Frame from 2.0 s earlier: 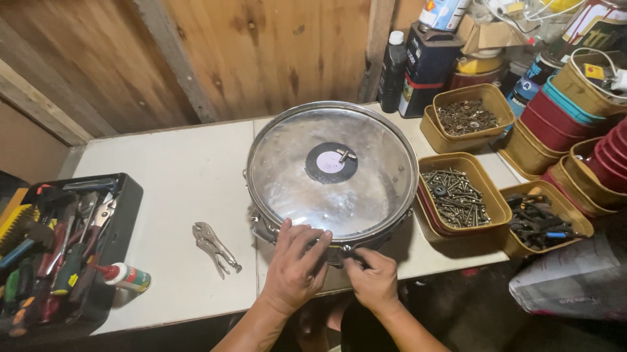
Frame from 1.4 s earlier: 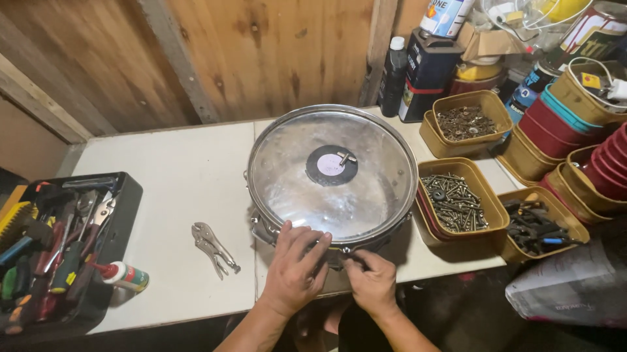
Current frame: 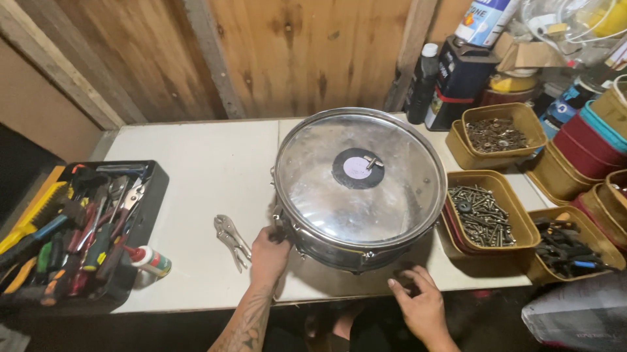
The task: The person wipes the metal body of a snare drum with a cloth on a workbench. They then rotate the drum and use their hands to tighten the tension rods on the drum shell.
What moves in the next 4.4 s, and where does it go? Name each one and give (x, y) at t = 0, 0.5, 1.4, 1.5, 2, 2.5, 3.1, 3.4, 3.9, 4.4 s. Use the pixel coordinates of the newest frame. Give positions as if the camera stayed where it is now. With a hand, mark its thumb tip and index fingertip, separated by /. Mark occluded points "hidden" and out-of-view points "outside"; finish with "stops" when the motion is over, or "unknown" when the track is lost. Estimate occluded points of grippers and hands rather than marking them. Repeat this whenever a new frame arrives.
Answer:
chrome snare drum: (359, 186) (360, 186) (361, 184) (361, 184) (363, 184) (356, 185) (346, 194) stops
left hand: (291, 237)/(280, 229) (289, 237)/(284, 224) (298, 247)/(292, 230) (297, 246)/(291, 230) (304, 241)/(296, 231) (294, 248)/(289, 234) (334, 282)/(326, 283) (334, 279)/(322, 283) (338, 280)/(324, 280) (339, 279)/(326, 277)
right hand: (392, 283)/(399, 277) (387, 286)/(394, 284) (384, 291)/(388, 288) (382, 290)/(388, 286) (377, 290)/(383, 289) (379, 280)/(389, 276) (418, 263)/(423, 260) (473, 227)/(470, 219) (465, 233)/(469, 229) (478, 217)/(483, 222)

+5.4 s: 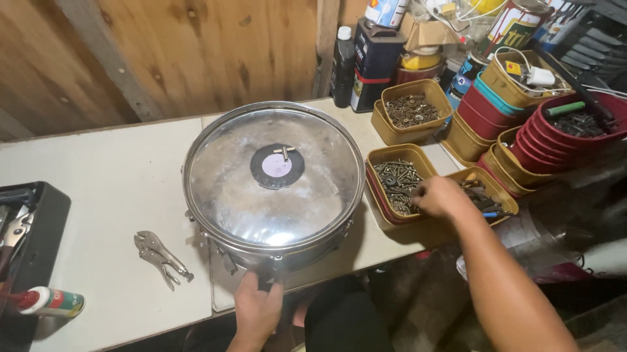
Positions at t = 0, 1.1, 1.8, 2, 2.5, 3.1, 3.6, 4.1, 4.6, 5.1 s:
small metal screw: hidden hidden hidden hidden (384, 185) (286, 252) (298, 265) (305, 274) hidden hidden
left hand: (283, 270)/(271, 274) (282, 264)/(272, 267) (280, 270)/(266, 289) (280, 271)/(269, 281) (288, 271)/(277, 273) (287, 271)/(280, 267) (283, 276)/(278, 274) (282, 278)/(267, 291) (285, 275)/(260, 291) (284, 276)/(260, 292)
right hand: (414, 201)/(416, 197) (424, 187)/(418, 172) (398, 196)/(389, 196) (392, 195)/(391, 193) (379, 187)/(385, 177) (279, 258)/(275, 246) (302, 255)/(298, 241) (306, 277)/(301, 268) (292, 286)/(297, 293) (290, 286)/(297, 304)

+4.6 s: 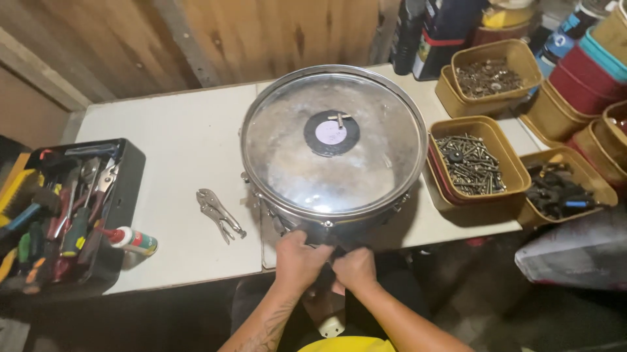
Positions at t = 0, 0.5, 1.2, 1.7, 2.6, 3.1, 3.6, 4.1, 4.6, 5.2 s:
right hand: (334, 255)/(338, 262) (332, 255)/(338, 272) (325, 253)/(336, 267) (331, 255)/(336, 269) (327, 254)/(337, 269) (330, 254)/(337, 268) (331, 248)/(329, 250) (329, 253)/(337, 266) (344, 255)/(349, 265) (329, 233)/(335, 229)

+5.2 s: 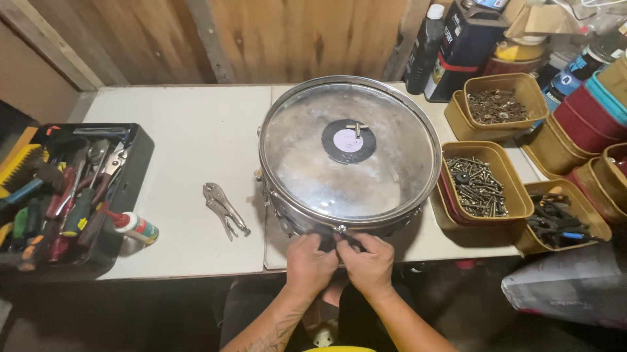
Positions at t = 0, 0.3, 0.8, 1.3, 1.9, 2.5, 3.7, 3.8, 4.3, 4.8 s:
right hand: (341, 238)/(346, 235) (338, 238)/(344, 234) (343, 241)/(346, 236) (335, 237)/(345, 238) (332, 237)/(346, 238) (335, 237)/(347, 237) (333, 236)/(341, 242) (333, 235)/(342, 248) (349, 242)/(351, 238) (362, 252)/(370, 266)

